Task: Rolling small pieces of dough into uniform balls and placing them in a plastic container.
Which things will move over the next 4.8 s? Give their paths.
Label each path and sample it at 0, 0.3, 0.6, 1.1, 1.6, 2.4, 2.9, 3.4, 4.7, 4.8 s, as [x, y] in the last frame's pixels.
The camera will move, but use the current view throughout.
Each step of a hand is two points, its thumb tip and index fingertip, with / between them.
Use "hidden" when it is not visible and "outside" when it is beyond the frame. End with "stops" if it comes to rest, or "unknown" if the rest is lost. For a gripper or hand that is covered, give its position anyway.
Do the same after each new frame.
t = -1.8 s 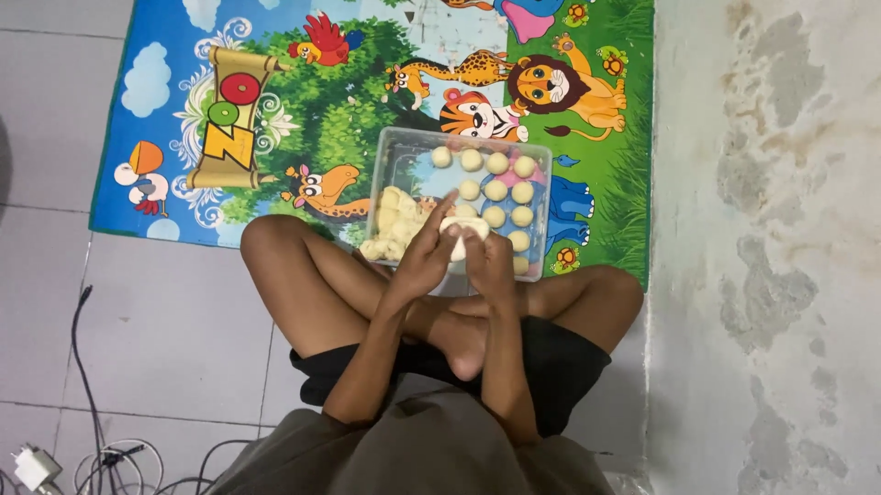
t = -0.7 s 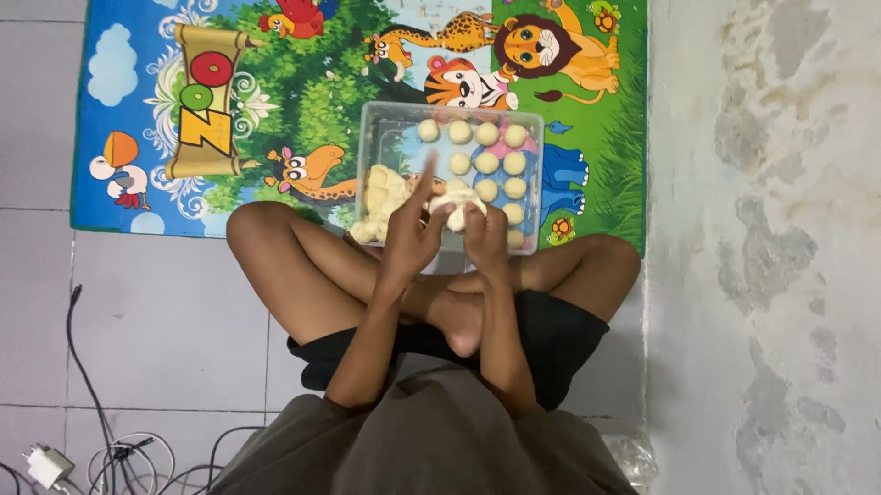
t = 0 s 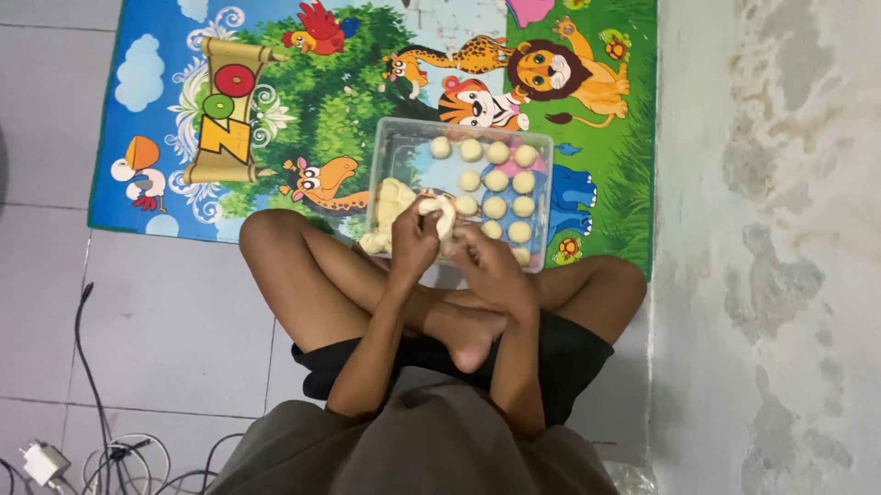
small piece of pale dough: [439, 214] [467, 225] [461, 212] [472, 224] [467, 230] [477, 214] [463, 227] [471, 220] [465, 214] [459, 220]
left hand: [440, 213]/[448, 210] [457, 226]/[441, 182] [462, 225]/[451, 190] [454, 222]/[469, 205] [467, 227]/[470, 215] [447, 218]/[450, 184] [454, 224]/[454, 212] [456, 233]/[465, 205] [462, 212]/[471, 208] [450, 200]/[467, 213]
right hand: [448, 250]/[456, 239] [475, 219]/[474, 246] [481, 211]/[470, 231] [472, 226]/[476, 259] [470, 247]/[480, 252] [486, 206]/[484, 228] [461, 239]/[477, 248] [485, 210]/[471, 235] [465, 229]/[463, 240] [457, 249]/[466, 241]

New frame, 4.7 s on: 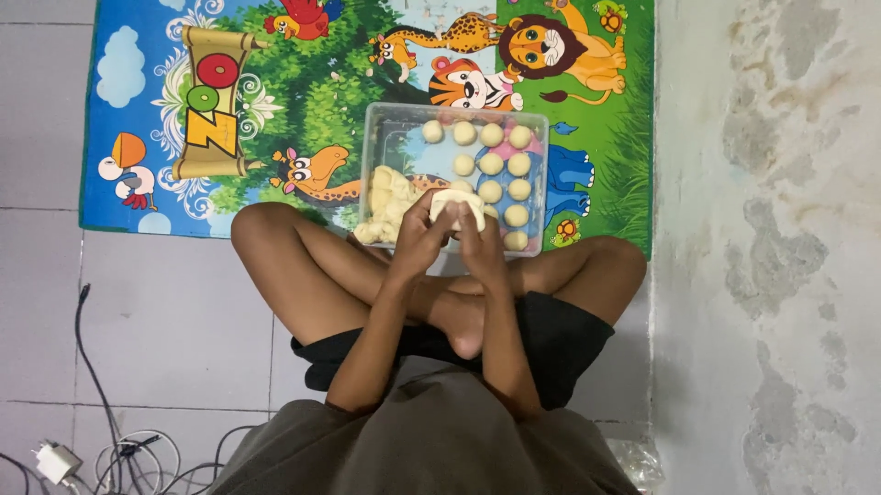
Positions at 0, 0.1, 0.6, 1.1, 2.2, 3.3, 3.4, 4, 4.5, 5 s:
small piece of pale dough: [457, 205] [452, 211] [473, 214] [437, 214] [483, 225] [519, 234] [518, 239] [509, 276] [436, 230] [455, 203]
left hand: [453, 203]/[462, 199] [440, 191]/[458, 204] [440, 211]/[463, 195] [434, 198]/[443, 216] [459, 239]/[471, 226] [492, 290]/[479, 220] [517, 284]/[492, 205] [521, 321]/[514, 250] [404, 172]/[419, 214] [395, 186]/[432, 170]
right hand: [458, 219]/[457, 231] [451, 240]/[460, 232] [482, 207]/[467, 236] [452, 230]/[457, 260] [461, 208]/[451, 206] [542, 200]/[528, 205] [495, 218]/[486, 213] [582, 230]/[561, 174] [531, 206]/[528, 168] [444, 224]/[469, 184]

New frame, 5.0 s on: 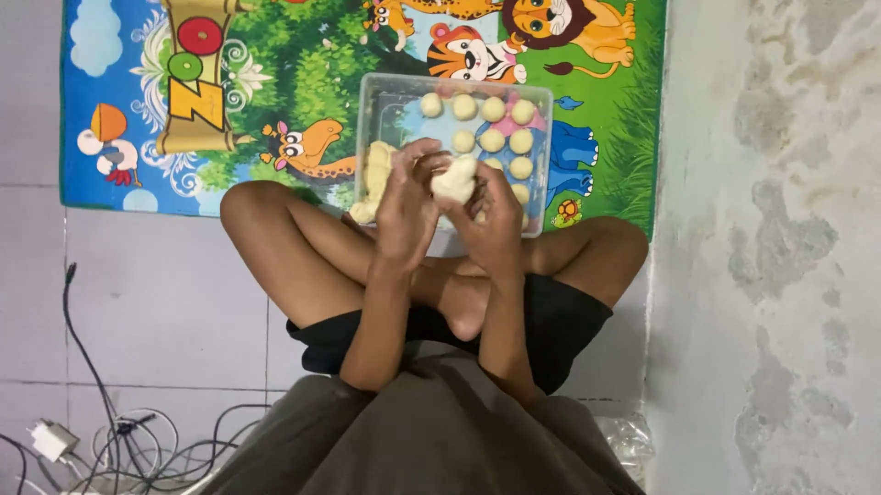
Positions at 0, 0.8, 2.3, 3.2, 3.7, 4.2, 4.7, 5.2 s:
small piece of pale dough: [454, 180] [445, 213] [458, 179] [460, 182] [466, 176] [483, 190] [444, 187] [485, 193]
left hand: [390, 160]/[431, 143] [405, 164]/[442, 208] [437, 166]/[444, 172] [457, 175]/[463, 178] [465, 191]/[456, 165] [462, 190]/[471, 154] [432, 169]/[450, 167] [455, 193]/[456, 152]
right hand: [442, 201]/[469, 159] [449, 221]/[464, 261] [442, 196]/[467, 206] [452, 205]/[476, 217] [482, 178]/[475, 201] [481, 176]/[478, 202] [440, 204]/[452, 219] [498, 182]/[485, 204]

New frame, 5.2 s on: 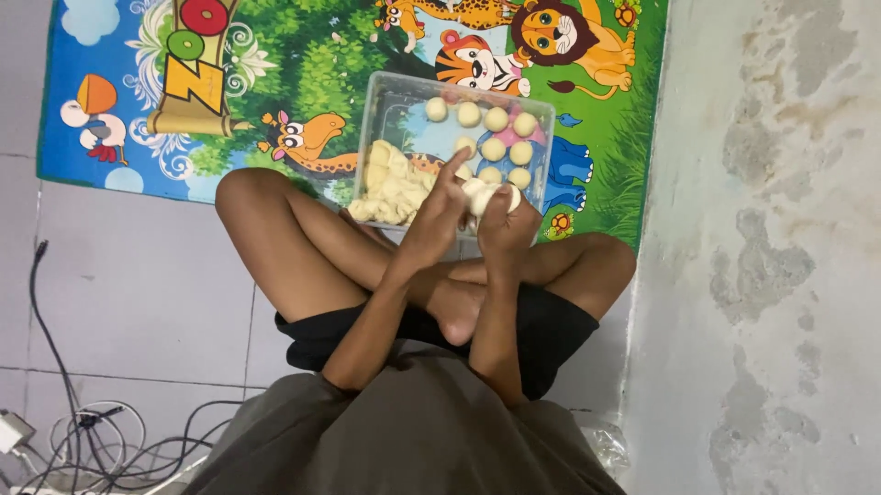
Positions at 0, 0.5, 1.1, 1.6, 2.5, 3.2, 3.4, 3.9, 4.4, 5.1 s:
small piece of pale dough: [489, 197] [466, 198] [453, 193] [477, 185] [448, 172] [432, 165] [434, 168] [433, 167] [442, 170] [486, 170]
left hand: [460, 194]/[462, 155] [456, 182]/[476, 180] [445, 175]/[458, 174] [456, 189]/[471, 153] [406, 154]/[445, 141] [398, 146]/[431, 131] [403, 148]/[435, 135] [412, 149]/[434, 134] [437, 163]/[450, 162] [474, 182]/[479, 155]
right hand: [502, 186]/[487, 207] [459, 198]/[479, 226] [472, 207]/[461, 244] [485, 188]/[480, 220] [477, 175]/[473, 196] [470, 176]/[481, 185] [477, 179]/[468, 173] [480, 176]/[477, 157] [472, 176]/[485, 139] [480, 168]/[483, 130]

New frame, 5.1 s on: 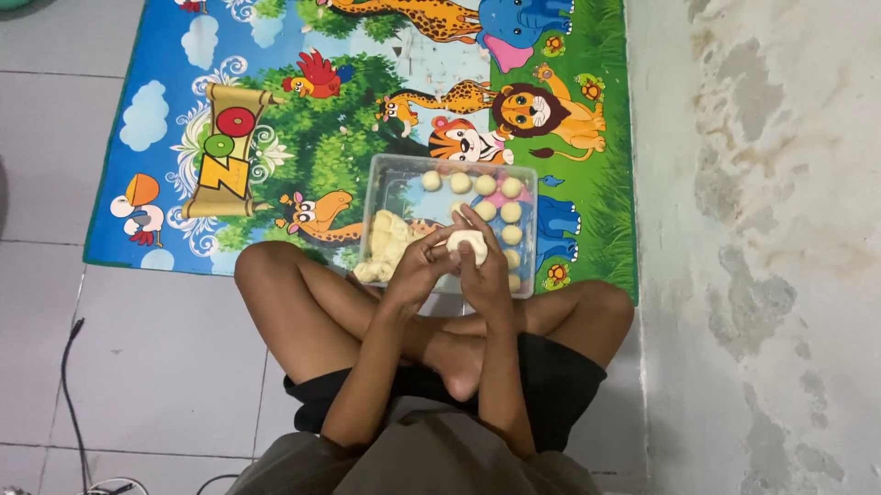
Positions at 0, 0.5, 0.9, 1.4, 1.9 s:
small piece of pale dough: [468, 246] [454, 241] [446, 247] [482, 239] [461, 243]
left hand: [460, 257]/[463, 234] [444, 234]/[441, 220] [442, 242]/[432, 208] [438, 233]/[421, 204] [445, 238]/[438, 221]
right hand: [461, 244]/[461, 213] [445, 261]/[467, 229] [452, 261]/[460, 235] [474, 243]/[486, 230] [456, 247]/[466, 234]

